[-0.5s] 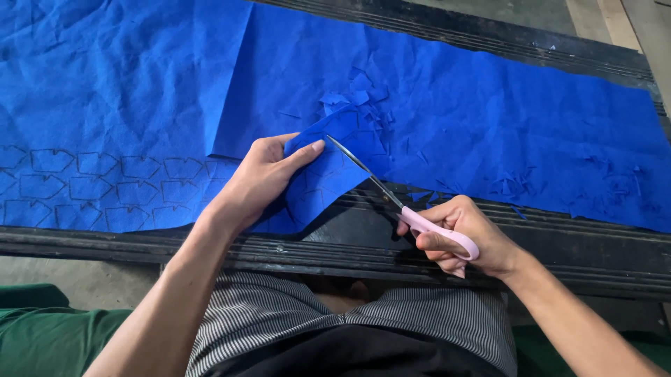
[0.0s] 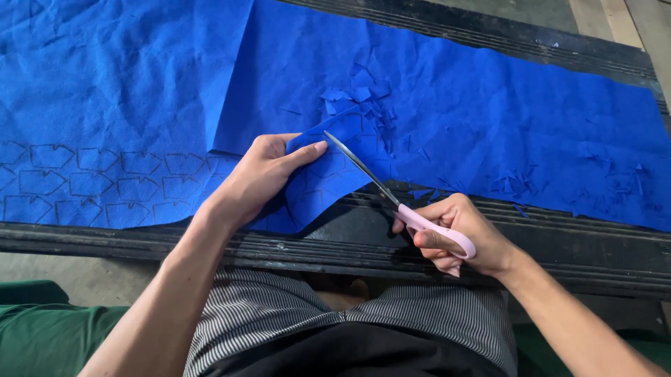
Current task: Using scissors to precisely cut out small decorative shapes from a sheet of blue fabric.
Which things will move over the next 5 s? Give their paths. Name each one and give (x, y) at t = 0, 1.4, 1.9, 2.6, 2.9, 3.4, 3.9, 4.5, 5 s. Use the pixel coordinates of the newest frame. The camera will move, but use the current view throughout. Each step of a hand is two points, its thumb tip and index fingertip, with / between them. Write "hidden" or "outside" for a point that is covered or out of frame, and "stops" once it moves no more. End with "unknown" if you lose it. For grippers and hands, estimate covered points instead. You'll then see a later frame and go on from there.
pink-handled scissors: (398, 205) (390, 204) (390, 202) (387, 202) (399, 191) (421, 160) (412, 139) (431, 112) (429, 101)
small rectangular blue fabric piece: hidden hidden hidden hidden hidden (329, 144) (330, 149) (370, 137) (368, 147)
left hand: (321, 150)/(326, 149) (323, 151)/(322, 166) (318, 148)/(327, 155) (321, 149)/(330, 156) (329, 171)/(328, 178) (334, 144)/(333, 138) (316, 167)/(303, 123) (349, 147)/(348, 131) (367, 155)/(352, 151)
right hand: (408, 234)/(408, 235) (399, 230)/(399, 239) (402, 231)/(397, 233) (396, 230)/(394, 232) (405, 223)/(402, 215) (411, 198)/(411, 184) (397, 182)/(401, 162) (401, 149)/(413, 138) (402, 146)/(414, 125)

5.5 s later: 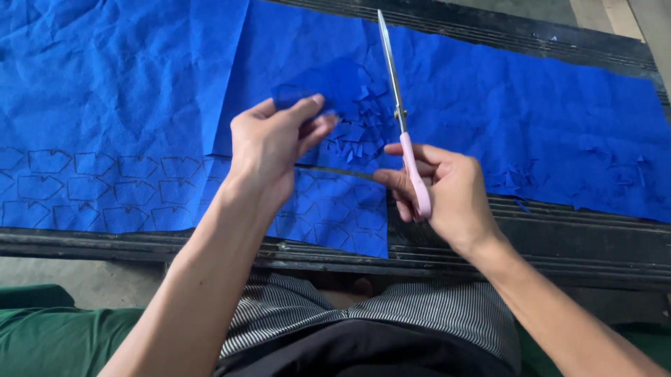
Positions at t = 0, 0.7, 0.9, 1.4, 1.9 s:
pink-handled scissors: (404, 128) (379, 157) stops
small rectangular blue fabric piece: (317, 88) (333, 70) (346, 84) stops
left hand: (318, 99)/(311, 101) (335, 86)/(335, 88) (349, 101)/(349, 101) stops
right hand: (377, 177)/(386, 156) (378, 198)/(368, 201) (396, 180)/(365, 191) (393, 183)/(357, 191) (392, 183)/(358, 194)

